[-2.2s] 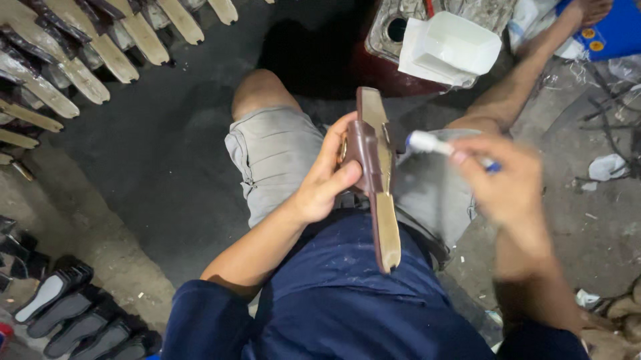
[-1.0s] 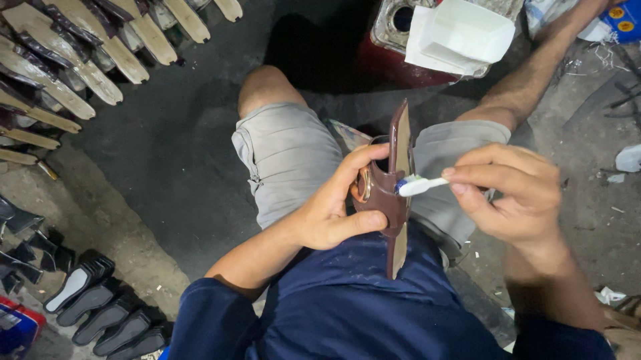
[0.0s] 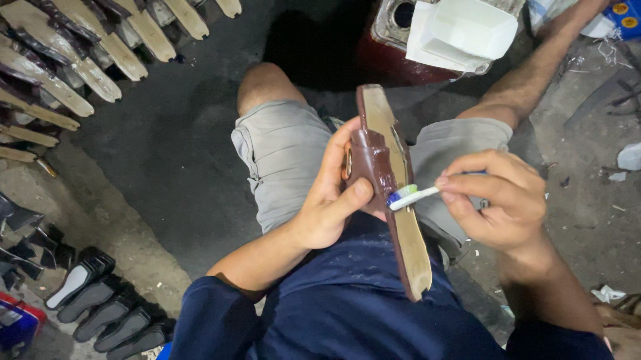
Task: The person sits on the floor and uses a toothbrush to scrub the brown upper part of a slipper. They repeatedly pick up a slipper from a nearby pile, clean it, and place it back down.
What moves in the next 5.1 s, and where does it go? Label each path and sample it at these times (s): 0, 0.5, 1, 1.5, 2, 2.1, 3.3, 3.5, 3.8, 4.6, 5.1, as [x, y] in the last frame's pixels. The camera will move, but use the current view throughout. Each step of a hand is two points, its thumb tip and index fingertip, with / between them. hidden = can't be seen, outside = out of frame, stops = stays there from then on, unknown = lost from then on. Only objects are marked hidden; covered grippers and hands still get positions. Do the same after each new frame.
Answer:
white and blue toothbrush: [433, 190] [434, 186] [434, 196] [431, 189] [433, 191] [431, 193] [457, 234] [454, 190] [454, 163] [468, 237] [482, 242]
brown slipper with tan sole: [387, 186] [380, 180] [379, 178] [373, 171] [375, 172] [375, 174] [372, 153] [379, 163] [393, 176] [378, 154] [381, 160]
left hand: [365, 187]/[359, 120] [364, 175]/[347, 117] [355, 169]/[340, 113] [351, 169]/[328, 111] [350, 167]/[332, 111] [350, 167]/[334, 112] [342, 176]/[331, 99] [350, 175]/[347, 102] [362, 189]/[369, 117] [335, 162]/[347, 113] [346, 186]/[349, 117]
right hand: [444, 183]/[449, 177] [447, 183]/[448, 178] [443, 187]/[448, 183] [442, 191]/[443, 183] [439, 189]/[447, 185] [438, 191]/[445, 187] [430, 237]/[429, 196] [455, 199]/[462, 181] [452, 177]/[465, 156] [406, 230]/[398, 202] [415, 235]/[405, 208]

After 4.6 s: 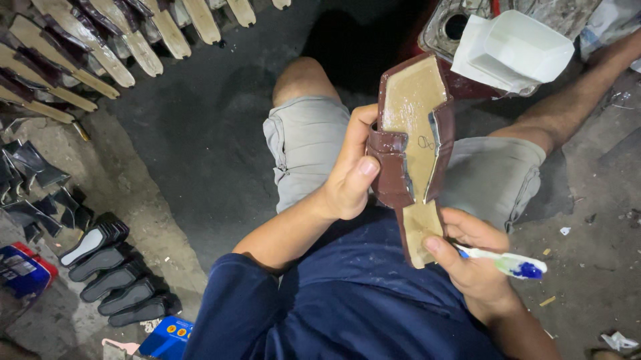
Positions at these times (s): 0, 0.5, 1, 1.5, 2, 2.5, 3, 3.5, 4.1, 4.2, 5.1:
white and blue toothbrush: [493, 258] [507, 265] [505, 255] [483, 241] [486, 188] [478, 270] [530, 192] [569, 52] [574, 73] [568, 104] [430, 190]
brown slipper with tan sole: [415, 160] [416, 166] [417, 161] [428, 149] [397, 170] [391, 151] [439, 145] [402, 126] [378, 131] [379, 136] [403, 138]
left hand: [374, 161]/[391, 114] [382, 187]/[393, 117] [316, 147]/[338, 75] [280, 117]/[243, 81] [343, 122]/[404, 109] [347, 93]/[405, 92] [425, 171]/[404, 101] [411, 155]/[376, 84] [393, 146]/[358, 117] [392, 145]/[361, 125] [406, 153]/[392, 142]
right hand: [429, 241]/[423, 211] [437, 247]/[430, 218] [439, 244]/[431, 217] [433, 230]/[427, 208] [477, 191]/[490, 176] [435, 247]/[447, 209] [476, 160]/[499, 159] [574, 68]/[582, 55] [587, 86]/[596, 70] [579, 112]/[588, 95] [434, 193]/[440, 184]

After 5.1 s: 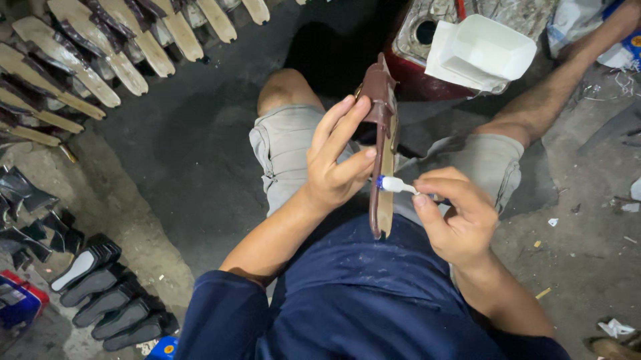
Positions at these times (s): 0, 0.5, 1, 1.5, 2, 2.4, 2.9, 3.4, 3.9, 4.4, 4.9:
white and blue toothbrush: [413, 190] [417, 203] [444, 162] [442, 175] [450, 158] [456, 156] [473, 118] [445, 153] [439, 162] [406, 206] [478, 104]
brown slipper with tan sole: [383, 142] [373, 133] [406, 173] [410, 183] [411, 195] [406, 203] [399, 198] [374, 188] [367, 183] [358, 147] [384, 137]
left hand: [387, 156]/[371, 145] [382, 141]/[370, 127] [405, 198]/[398, 141] [402, 211]/[400, 146] [398, 224]/[407, 142] [392, 219]/[405, 137] [380, 191]/[406, 142] [370, 179]/[395, 128] [369, 174]/[387, 120] [356, 142]/[366, 92] [360, 135]/[363, 91]
right hand: [417, 193]/[421, 184] [421, 204]/[426, 195] [448, 173]/[458, 164] [447, 180]/[460, 169] [455, 162]/[466, 153] [461, 159]/[470, 152] [478, 129]/[491, 121] [452, 154]/[459, 149] [442, 164]/[449, 159] [414, 201]/[413, 198] [458, 125]/[448, 120]

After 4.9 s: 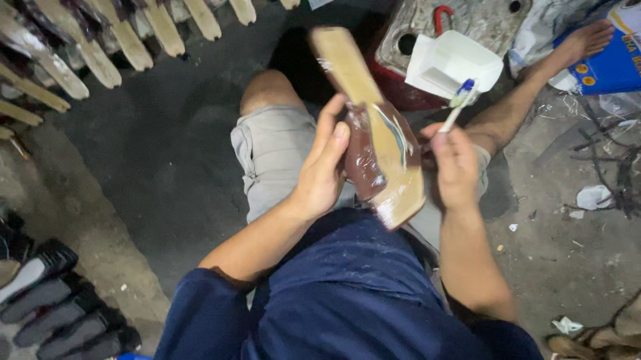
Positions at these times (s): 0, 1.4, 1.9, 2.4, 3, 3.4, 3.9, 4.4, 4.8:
white and blue toothbrush: [453, 115] [485, 127] [501, 176] [501, 172] [487, 150] [492, 159] [490, 154] [478, 171] [480, 155]
brown slipper with tan sole: [375, 135] outside hidden hidden outside stops
left hand: [350, 134]/[351, 96] [278, 13]/outside unknown
right hand: [435, 133]/[425, 129] [481, 125]/[464, 124] [498, 163]/[487, 156] [499, 159]/[488, 153] [457, 155]/[463, 159] [459, 160]/[468, 165] [458, 154]/[466, 159] [454, 171]/[462, 172] [462, 161]/[466, 160]

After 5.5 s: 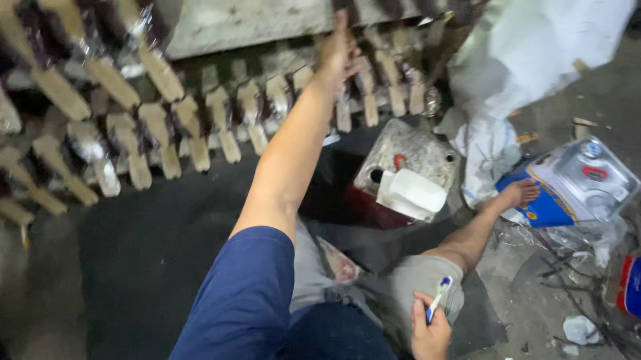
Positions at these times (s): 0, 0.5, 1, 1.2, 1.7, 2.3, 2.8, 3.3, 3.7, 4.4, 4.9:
white and blue toothbrush: [438, 300] [437, 256] [414, 274] [397, 238] [427, 200] [399, 257] [387, 258] [383, 272] [390, 268] [392, 275] [399, 266]
brown slipper with tan sole: hidden [397, 146] [362, 241] [344, 252] [352, 242] [358, 228] [356, 224] [361, 230] [373, 252] [367, 257] [369, 267]
left hand: [343, 12]/[355, 35] [369, 210]/[370, 216] [344, 242]/[354, 223] [331, 223]/[343, 214] [357, 268]/[341, 217] [360, 259]/[349, 228] [364, 265]/[357, 243] [363, 269]/[359, 244] [366, 287]/[365, 239] [367, 299]/[362, 228] [363, 298]/[366, 230]
right hand: [418, 297]/[417, 290] [405, 259]/[401, 251] [377, 291]/[379, 268] [401, 254]/[405, 244] [436, 205]/[435, 201] [407, 267]/[407, 255] [393, 270]/[396, 261] [388, 278]/[391, 270] [395, 274]/[399, 267] [396, 277]/[402, 268] [402, 270]/[407, 263]

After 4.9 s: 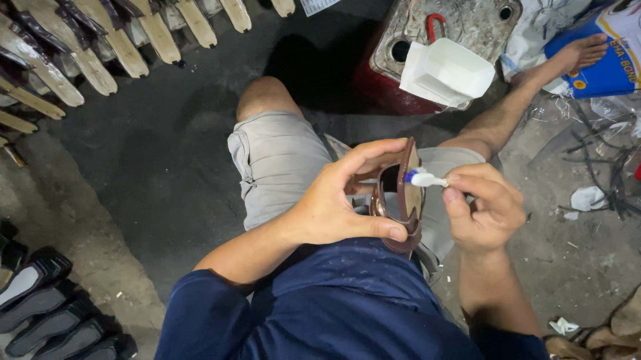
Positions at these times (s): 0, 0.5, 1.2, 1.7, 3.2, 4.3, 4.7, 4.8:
white and blue toothbrush: [443, 182] [437, 194] [422, 152] [409, 163] [415, 175] [437, 199] [443, 190] [444, 195]
brown slipper with tan sole: [406, 198] [403, 209] [374, 185] [365, 180] [381, 188] [396, 203] stops
left hand: [397, 237]/[401, 143] [392, 233]/[402, 140] [340, 135]/[379, 114] [330, 119]/[377, 116] [366, 178]/[369, 130] [383, 230]/[388, 163] stops
right hand: [447, 187]/[454, 180] [444, 192]/[450, 185] [432, 167]/[435, 155] [423, 169]/[421, 168] [425, 179]/[429, 172] [452, 195]/[454, 187] [455, 188]/[460, 181] [455, 192]/[460, 184]

